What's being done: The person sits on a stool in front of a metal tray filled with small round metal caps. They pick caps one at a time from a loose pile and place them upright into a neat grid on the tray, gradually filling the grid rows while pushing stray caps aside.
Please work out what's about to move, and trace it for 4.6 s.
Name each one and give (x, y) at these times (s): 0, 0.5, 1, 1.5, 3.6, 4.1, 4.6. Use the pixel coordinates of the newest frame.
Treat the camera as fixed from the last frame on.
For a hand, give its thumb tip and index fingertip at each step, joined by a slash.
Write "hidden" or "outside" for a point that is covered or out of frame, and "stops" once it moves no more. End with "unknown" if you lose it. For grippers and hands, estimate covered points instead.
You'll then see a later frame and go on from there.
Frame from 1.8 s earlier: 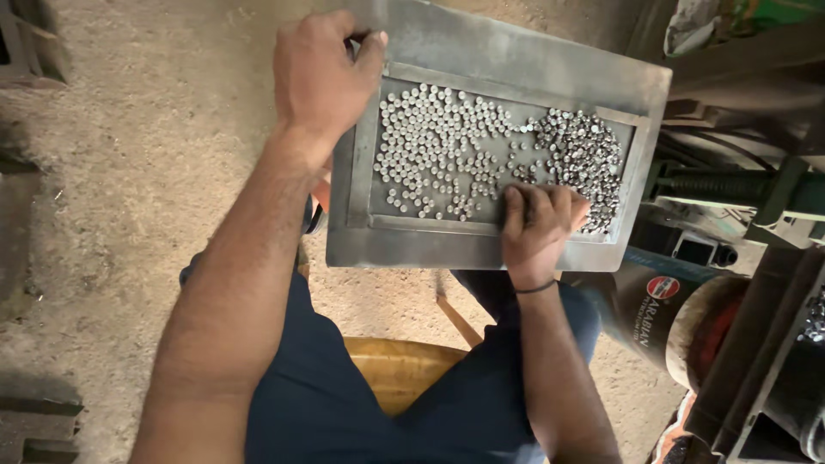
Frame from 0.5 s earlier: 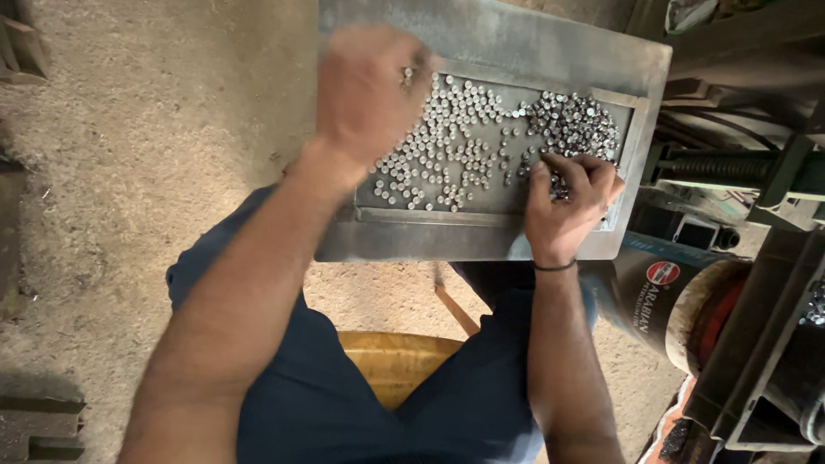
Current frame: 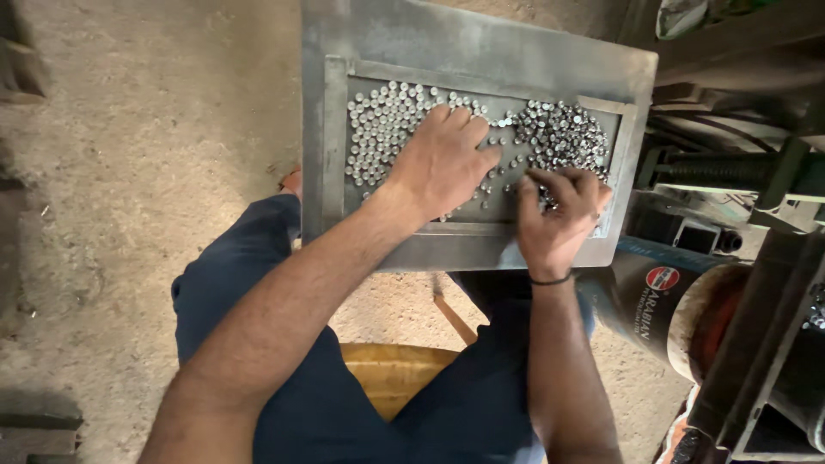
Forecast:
loose pile of small metal caps: (567, 144) (567, 144) (567, 144) (567, 144) (567, 144) (567, 144) outside
cluster of upright silver caps: (400, 142) (400, 142) (400, 142) (400, 142) (400, 142) outside outside
left hand: (508, 148)/(512, 146) (647, 132)/(643, 129) (732, 142)/(730, 139) (729, 173)/(726, 168) outside outside outside
right hand: (523, 171)/(528, 162) (622, 159)/(627, 152) (716, 149)/(720, 148) (719, 179)/(723, 178) outside outside outside

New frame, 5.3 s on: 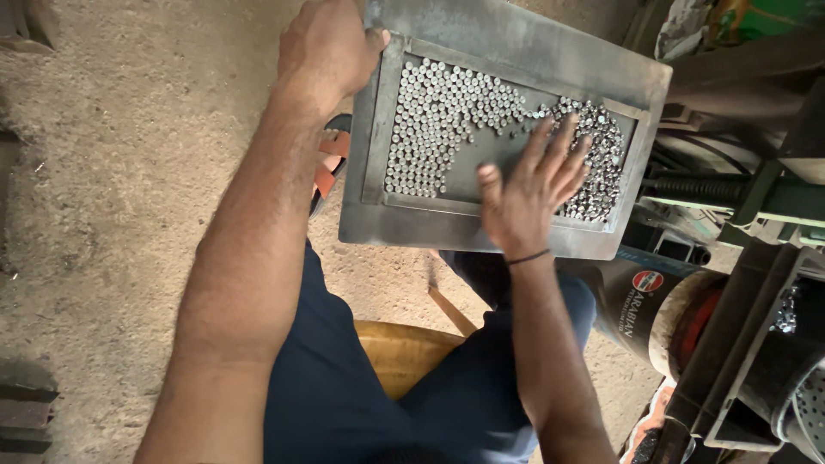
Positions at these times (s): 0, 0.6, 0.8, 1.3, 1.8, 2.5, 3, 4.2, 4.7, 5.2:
loose pile of small metal caps: (588, 157) (624, 164) (624, 164) (624, 164) (624, 164) (621, 140) (649, 131) (650, 97) stops
cluster of upright silver caps: (438, 119) (438, 119) (458, 126) (370, 107) stops
left hand: (399, 24)/(363, 13) (416, 29)/(381, 21) (420, 34)/(386, 30) (471, 127)/(466, 115) (400, 151)/(410, 150) (505, 147)/(498, 121) (487, 103)/(476, 83) (508, 103)/(497, 89) (529, 61)/(514, 52) (530, 92)/(521, 79)
right hand: (465, 141)/(554, 76) (447, 178)/(517, 92) (439, 204)/(500, 121) (469, 184)/(474, 178) (423, 204)/(425, 196) (537, 122)/(604, 74) (435, 183)/(510, 113) (506, 116)/(512, 111) (504, 118)/(512, 114) (514, 104)/(519, 94)

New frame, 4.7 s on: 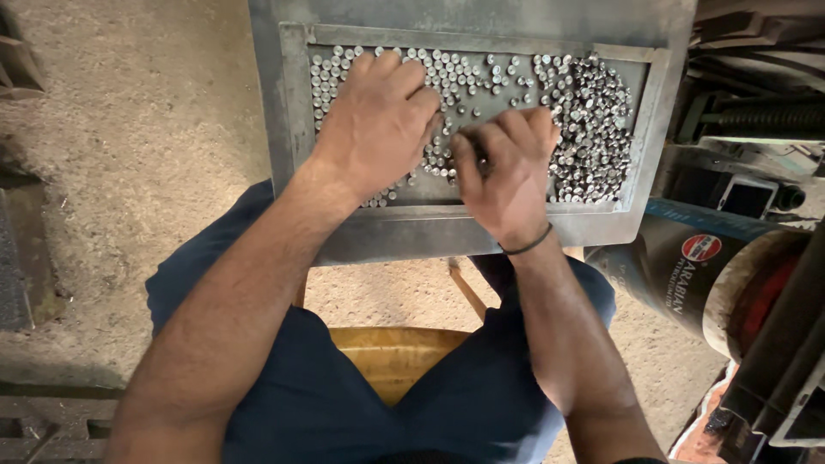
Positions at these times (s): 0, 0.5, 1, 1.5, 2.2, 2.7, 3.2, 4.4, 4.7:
left hand: (459, 106)/(444, 102) (464, 132)/(453, 124) (431, 137)/(423, 134) (428, 126)/(422, 120) (441, 139)/(430, 130) (430, 153)/(422, 140) (411, 124)/(403, 112) (319, 114)/(313, 98) (302, 136)/(288, 134)
right hand: (461, 141)/(468, 138) (467, 129)/(469, 121) (461, 107)/(466, 103) (447, 136)/(455, 133) (451, 147)/(458, 139) (457, 134)/(465, 132) (435, 157)/(437, 151) (411, 114)/(408, 99) (340, 151)/(349, 140)

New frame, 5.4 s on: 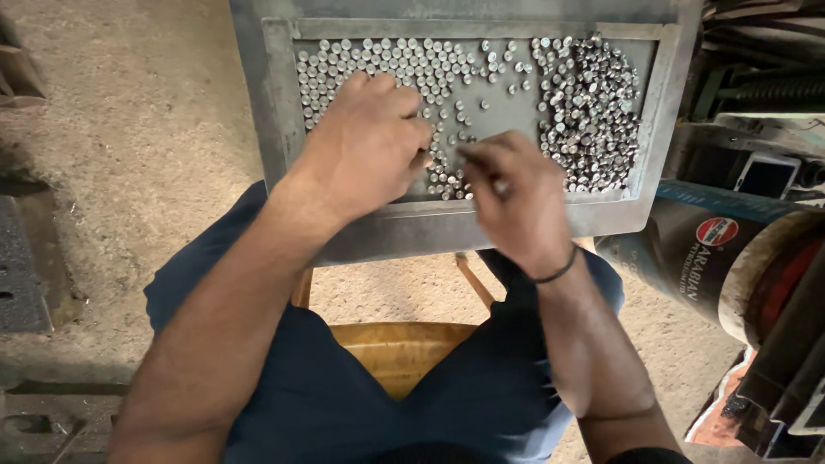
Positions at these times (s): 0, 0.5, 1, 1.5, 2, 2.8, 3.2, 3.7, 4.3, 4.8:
loose pile of small metal caps: (590, 115) (590, 115) (590, 115) (590, 115) (590, 115) (590, 115) (590, 115) (585, 139) (593, 155) (593, 155)
left hand: (421, 159)/(414, 146) (435, 177)/(431, 168) (433, 177)/(431, 167) (424, 180)/(426, 174) (440, 204)/(435, 204) (441, 128)/(437, 120) (448, 132)/(438, 122) (456, 130)/(470, 104) (427, 116)/(430, 112) (442, 122)/(427, 113)
right hand: (471, 164)/(465, 147) (470, 172)/(473, 167) (478, 187)/(482, 182) (479, 172)/(483, 166) (509, 118)/(511, 111) (510, 124)/(509, 115) (511, 109)/(507, 91) (547, 111)/(546, 70) (500, 133)/(503, 124) (506, 122)/(502, 98)

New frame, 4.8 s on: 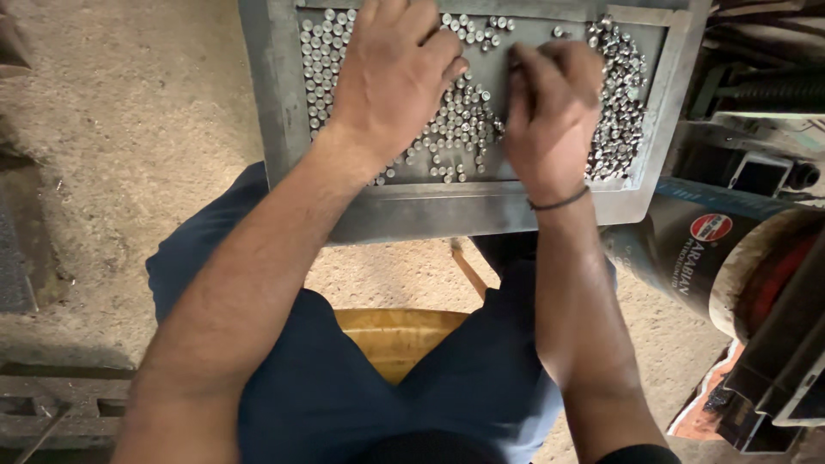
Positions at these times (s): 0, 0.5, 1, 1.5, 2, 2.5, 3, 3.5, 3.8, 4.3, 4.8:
left hand: (462, 67)/(447, 57) (466, 79)/(451, 61) (460, 81)/(444, 66) (469, 99)/(457, 84) (465, 111)/(453, 99) (469, 100)/(457, 93) (470, 97)/(464, 93) (468, 94)/(458, 93) (472, 98)/(462, 92) (451, 139)/(448, 132) (456, 133)/(452, 130)
right hand: (525, 74)/(523, 46) (506, 96)/(511, 88) (539, 79)/(541, 75) (520, 101)/(521, 94) (510, 111)/(511, 106) (524, 99)/(526, 99) (503, 120)/(507, 117) (498, 123)/(501, 118) (501, 132)/(503, 127) (488, 128)/(507, 120) (488, 144)/(493, 132)

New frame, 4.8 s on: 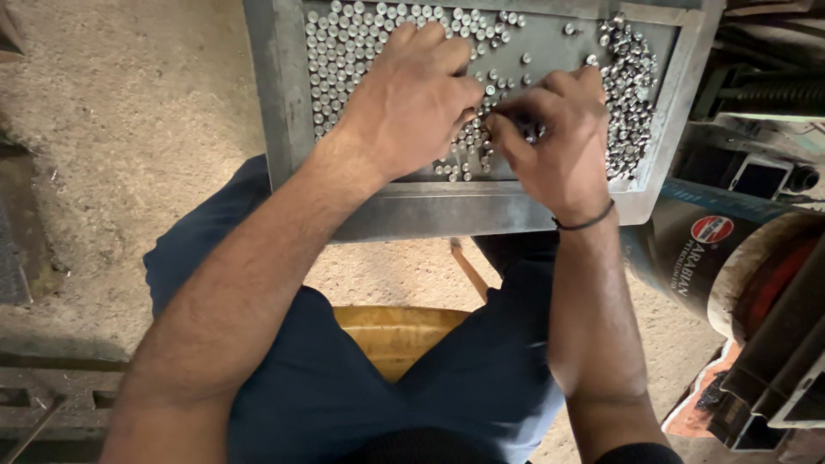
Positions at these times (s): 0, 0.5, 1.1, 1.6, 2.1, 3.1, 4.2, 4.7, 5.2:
left hand: (465, 110)/(462, 107) (469, 105)/(464, 97) (487, 122)/(477, 113) (483, 113)/(480, 101) (478, 111)/(474, 103) (481, 115)/(477, 106) (469, 147)/(462, 125) (464, 138)/(465, 127) (455, 151)/(456, 147)
right hand: (498, 122)/(503, 110) (516, 112)/(521, 107) (518, 104)/(521, 103) (530, 116)/(531, 112) (524, 132)/(530, 127) (503, 151)/(507, 146) (514, 139)/(518, 142) (509, 154)/(510, 150) (499, 177)/(505, 173)

